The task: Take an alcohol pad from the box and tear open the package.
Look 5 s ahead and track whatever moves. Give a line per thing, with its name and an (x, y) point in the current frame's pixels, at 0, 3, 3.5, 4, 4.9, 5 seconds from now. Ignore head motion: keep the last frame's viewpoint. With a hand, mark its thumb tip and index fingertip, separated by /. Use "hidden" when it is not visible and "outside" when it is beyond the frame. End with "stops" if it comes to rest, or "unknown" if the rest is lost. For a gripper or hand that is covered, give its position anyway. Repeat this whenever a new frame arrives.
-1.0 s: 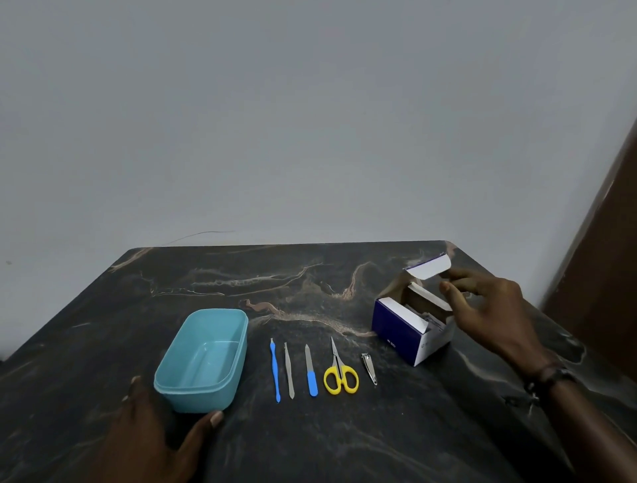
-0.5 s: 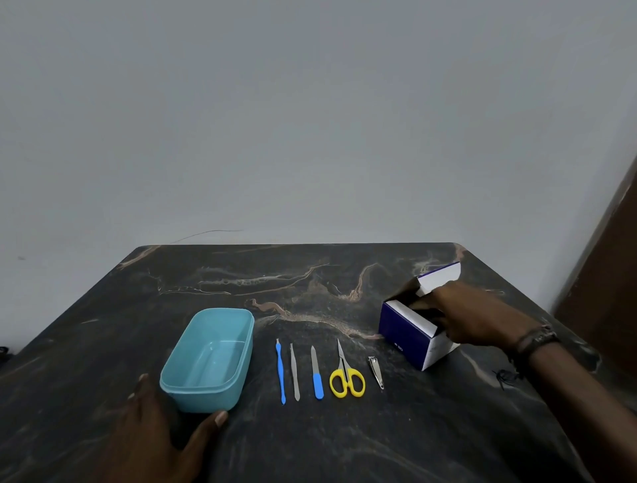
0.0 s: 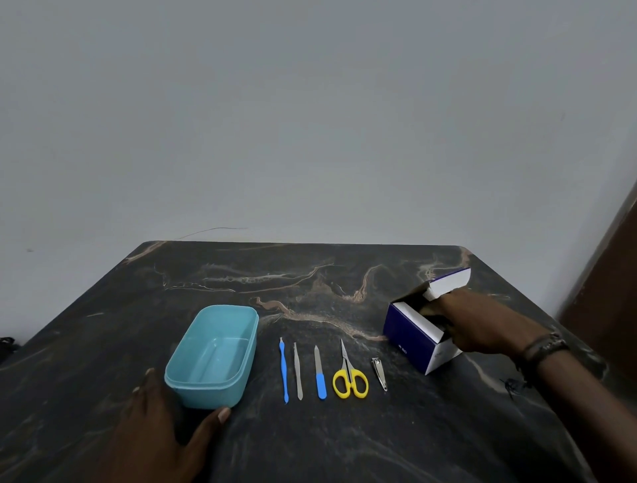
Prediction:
purple and white cardboard box: (424, 329) (427, 331) (441, 331) stops
printed alcohol pad packet: hidden (440, 334) (454, 345) (403, 347) (316, 303) (314, 305)
right hand: (452, 328)/(418, 320) (428, 316)/(429, 290) (443, 328)/(445, 327) (390, 332)/(402, 321) (341, 313)/(333, 314) (336, 316)/(331, 316)

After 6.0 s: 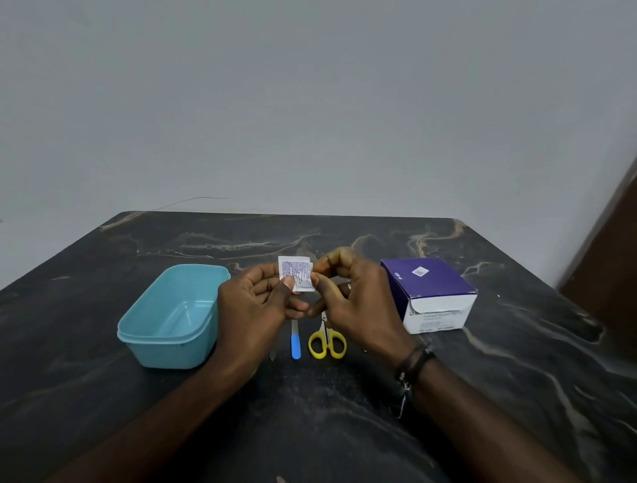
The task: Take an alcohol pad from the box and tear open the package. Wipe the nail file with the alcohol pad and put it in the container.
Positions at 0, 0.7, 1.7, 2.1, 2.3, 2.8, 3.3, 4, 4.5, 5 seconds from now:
printed alcohol pad packet: (297, 274) (301, 278) (294, 272) (349, 261) (357, 263) (345, 279) stops
white alcohol pad: hidden hidden (360, 237) (380, 228) (388, 231) (381, 232) (364, 238) (359, 241) (345, 248) (344, 255)
blue cuticle pusher: (258, 331) (258, 331) (258, 331) (258, 331) (258, 331) (258, 331) (273, 294) (293, 244) (333, 259) (336, 271)
left hand: (289, 276)/(291, 267) (291, 282)/(293, 266) (286, 270)/(274, 249) (354, 261)/(351, 277) (351, 262)/(353, 277) (263, 289)/(258, 300) (264, 326)/(260, 320) (294, 251)/(279, 276) (332, 283)/(332, 287) (332, 293)/(330, 297)
right hand: (312, 274)/(317, 274) (313, 279)/(310, 284) (369, 243)/(369, 238) (388, 245)/(376, 220) (394, 244)/(384, 218) (388, 237)/(383, 224) (370, 250)/(364, 239) (358, 249)/(372, 216) (345, 248)/(344, 251) (350, 250)/(344, 255)

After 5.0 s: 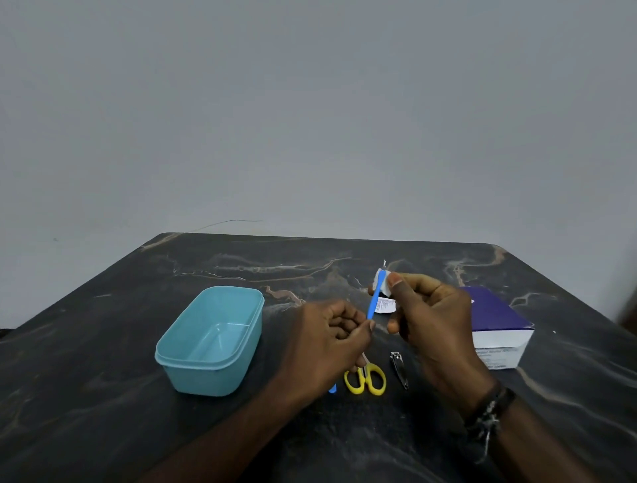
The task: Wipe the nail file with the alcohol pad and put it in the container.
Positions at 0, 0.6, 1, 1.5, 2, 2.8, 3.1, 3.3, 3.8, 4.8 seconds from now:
white alcohol pad: (383, 282) (377, 274) (380, 273) (383, 275) (387, 272) (371, 285) (376, 282) (360, 296) (373, 284) (384, 281)
blue cuticle pusher: (375, 299) (370, 301) (370, 307) (370, 310) (373, 309) (362, 312) (364, 312) (356, 307) (363, 310) (366, 312)
left hand: (370, 322)/(368, 326) (365, 322)/(363, 328) (366, 322)/(372, 318) (367, 321)/(372, 327) (365, 320)/(370, 324) (366, 322)/(361, 324) (367, 326)/(362, 327) (360, 319)/(356, 320) (365, 324)/(360, 326) (366, 324)/(360, 326)
right hand: (390, 276)/(383, 282) (387, 275)/(379, 273) (384, 277)/(373, 274) (383, 279)/(373, 279) (386, 277)/(377, 278) (373, 288)/(363, 291) (377, 285)/(370, 287) (362, 298)/(355, 298) (373, 288)/(365, 289) (383, 281)/(374, 286)

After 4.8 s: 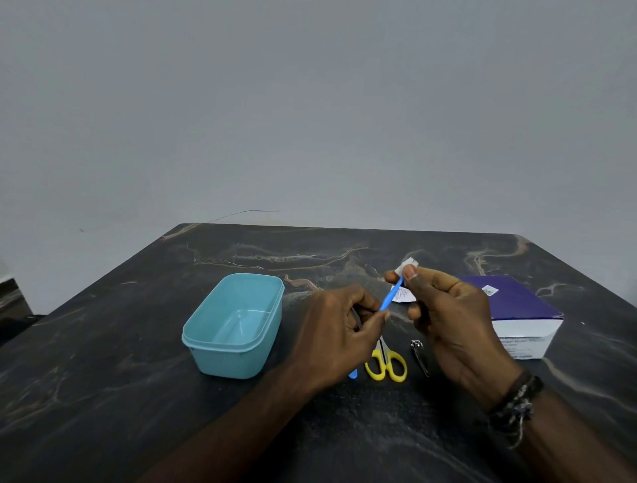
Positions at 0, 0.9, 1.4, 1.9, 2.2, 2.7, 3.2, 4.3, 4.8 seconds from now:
white alcohol pad: (406, 268) (397, 268) (365, 305) (359, 315) (352, 326) (354, 324) (358, 317) (386, 284) (397, 274)
blue cuticle pusher: (390, 297) (341, 268) (349, 274) (360, 291) (354, 292) (356, 295) (361, 302) (388, 280) (392, 288)
left hand: (387, 311)/(381, 313) (340, 256)/(337, 258) (351, 262)/(353, 264) (359, 273)/(360, 276) (360, 266)/(357, 275) (358, 270)/(357, 280) (364, 277)/(364, 290) (387, 308)/(381, 311) (390, 315)/(383, 319)
right hand: (405, 268)/(395, 273) (403, 266)/(391, 264) (367, 297)/(357, 308) (362, 308)/(355, 323) (355, 318)/(348, 337) (356, 316)/(351, 337) (360, 312)/(355, 329) (389, 278)/(376, 285) (398, 270)/(385, 280)

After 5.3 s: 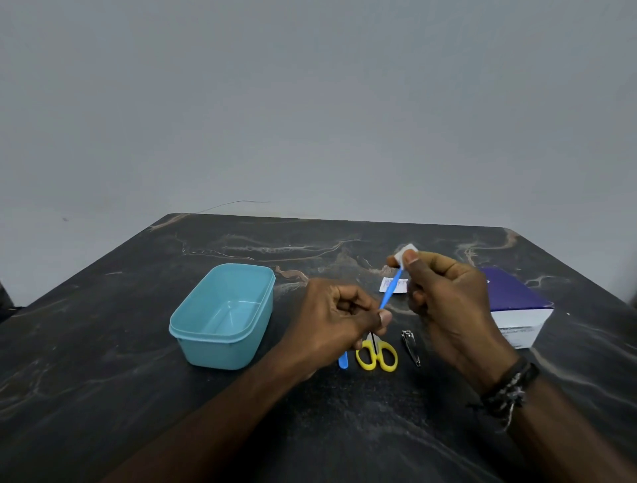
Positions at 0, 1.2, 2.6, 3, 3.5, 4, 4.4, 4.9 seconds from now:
white alcohol pad: (406, 255) (345, 314) (404, 253) (404, 252) (441, 237) (405, 245) (407, 249) (398, 251)
blue cuticle pusher: (391, 289) (348, 286) (383, 285) (384, 285) (395, 265) (255, 234) hidden hidden
left hand: (384, 311)/(379, 316) (354, 260)/(350, 271) (379, 309)/(371, 306) (380, 309)/(371, 307) (377, 288)/(375, 288) (244, 248)/(240, 258) (233, 299)/(215, 297) (305, 264)/(289, 269)
right hand: (405, 251)/(392, 263) (344, 308)/(339, 321) (405, 250)/(396, 256) (406, 249)/(396, 254) (443, 232)/(432, 235) (406, 239)/(402, 242) (407, 239)/(403, 253) (402, 241)/(392, 251)

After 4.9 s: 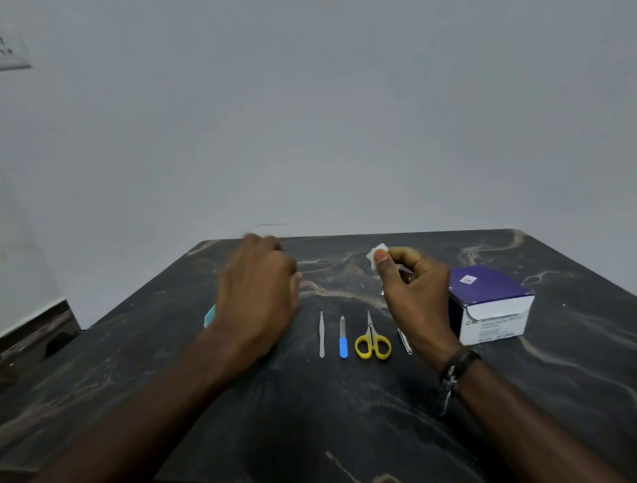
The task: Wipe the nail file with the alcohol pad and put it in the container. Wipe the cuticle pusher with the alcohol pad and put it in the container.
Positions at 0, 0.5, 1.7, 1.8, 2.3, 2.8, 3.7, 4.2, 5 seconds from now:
white alcohol pad: (377, 255) (374, 256) (371, 270) (371, 269) (365, 282) (365, 284) (365, 286) (364, 285) (370, 280)
slim silver metal manicure tool: (321, 335) hidden (359, 272) (359, 272) (361, 276) (362, 278) stops
left hand: (302, 271)/(291, 276) (326, 327)/(325, 319) (362, 290)/(359, 279) (362, 291)/(362, 281) (363, 294)/(367, 293) (359, 295)/(365, 296) (357, 294)/(360, 296) (355, 294)/(360, 294) (356, 296)/(363, 300)
right hand: (379, 247)/(373, 256) (379, 251)/(371, 249) (375, 267)/(368, 268) (375, 266)/(368, 268) (366, 277)/(359, 284) (366, 277)/(360, 288) (367, 279)/(361, 289) (365, 279)/(361, 288) (374, 276)/(367, 286)

